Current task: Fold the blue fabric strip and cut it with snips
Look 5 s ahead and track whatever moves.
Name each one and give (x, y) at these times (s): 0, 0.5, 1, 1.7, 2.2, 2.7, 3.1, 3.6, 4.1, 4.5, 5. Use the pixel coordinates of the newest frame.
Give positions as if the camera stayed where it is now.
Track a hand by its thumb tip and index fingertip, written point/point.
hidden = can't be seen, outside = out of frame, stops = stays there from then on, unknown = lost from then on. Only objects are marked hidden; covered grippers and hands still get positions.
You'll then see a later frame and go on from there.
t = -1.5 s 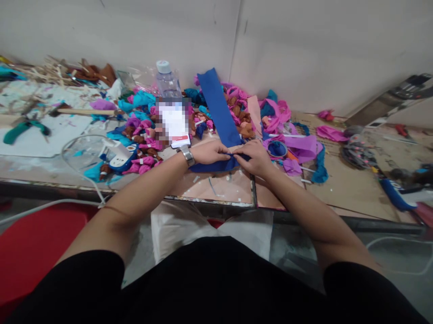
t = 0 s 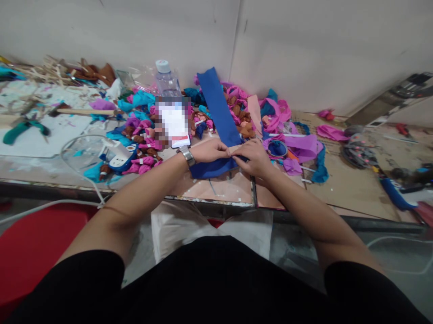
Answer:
blue fabric strip: (227, 165) (229, 164) (231, 160) (233, 159) (233, 158) (233, 159) (233, 159) (234, 139) (232, 136) (239, 135) (232, 155)
left hand: (231, 156)/(227, 160) (231, 156)/(227, 160) (233, 153)/(228, 156) (233, 156)/(231, 155) (232, 157)/(231, 156) (234, 156)/(232, 158) (232, 154)/(230, 158) (221, 134)/(221, 140) (218, 128)/(218, 134) (223, 136)/(222, 142) (231, 152)/(229, 156)
right hand: (234, 157)/(230, 157) (234, 157)/(233, 157) (235, 154)/(234, 155) (236, 153)/(236, 155) (235, 154)/(236, 155) (236, 155)/(237, 156) (235, 154)/(235, 156) (240, 146)/(248, 127) (235, 154)/(235, 151) (246, 143)/(248, 137) (236, 153)/(234, 147)

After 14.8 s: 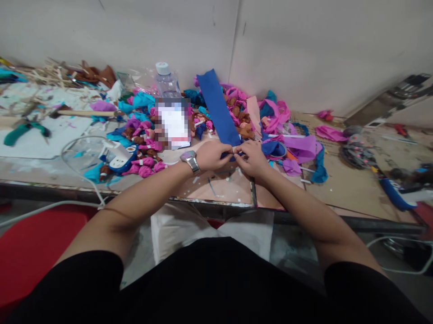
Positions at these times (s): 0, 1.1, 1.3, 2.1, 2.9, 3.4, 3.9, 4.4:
right hand: (234, 156)/(234, 156) (234, 155)/(233, 156) (233, 156)/(232, 155) (233, 154)/(231, 153) (234, 154)/(231, 153) (234, 156)/(231, 156) (235, 154)/(230, 153) (242, 147)/(239, 146)

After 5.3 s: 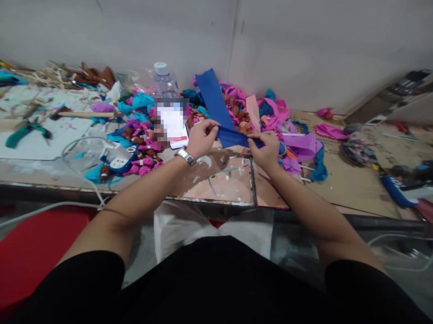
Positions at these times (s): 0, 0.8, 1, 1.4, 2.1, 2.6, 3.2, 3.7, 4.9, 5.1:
blue fabric strip: (233, 138) (233, 156) stops
left hand: (217, 128)/(221, 128) (233, 155)/(232, 158) stops
right hand: (250, 139)/(248, 138) (236, 153)/(233, 153) (235, 152)/(232, 152) (234, 155)/(230, 155) stops

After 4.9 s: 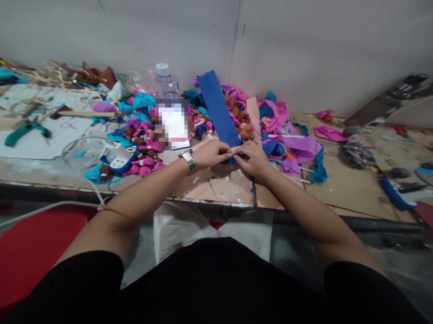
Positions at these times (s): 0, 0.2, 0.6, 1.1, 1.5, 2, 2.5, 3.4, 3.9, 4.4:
blue fabric strip: (231, 159) (231, 160) (231, 159) (232, 159) (232, 158) (233, 159) (234, 158) (235, 150) (236, 153) (235, 157)
left hand: (233, 156)/(228, 161) (232, 157)/(230, 160) (232, 156)/(230, 159) (233, 156)/(230, 158) (231, 159)/(229, 159) (232, 157)/(230, 159) (231, 156)/(229, 158) (229, 146)/(227, 149) (231, 154)/(230, 153) (233, 157)/(229, 162)
right hand: (234, 157)/(231, 157) (234, 158)/(232, 157) (235, 157)/(233, 157) (235, 155)/(234, 156) (235, 156)/(234, 156) (235, 156)/(234, 157) (236, 155)/(233, 154) (241, 148)/(241, 150) (240, 151)/(238, 151) (235, 156)/(232, 157)

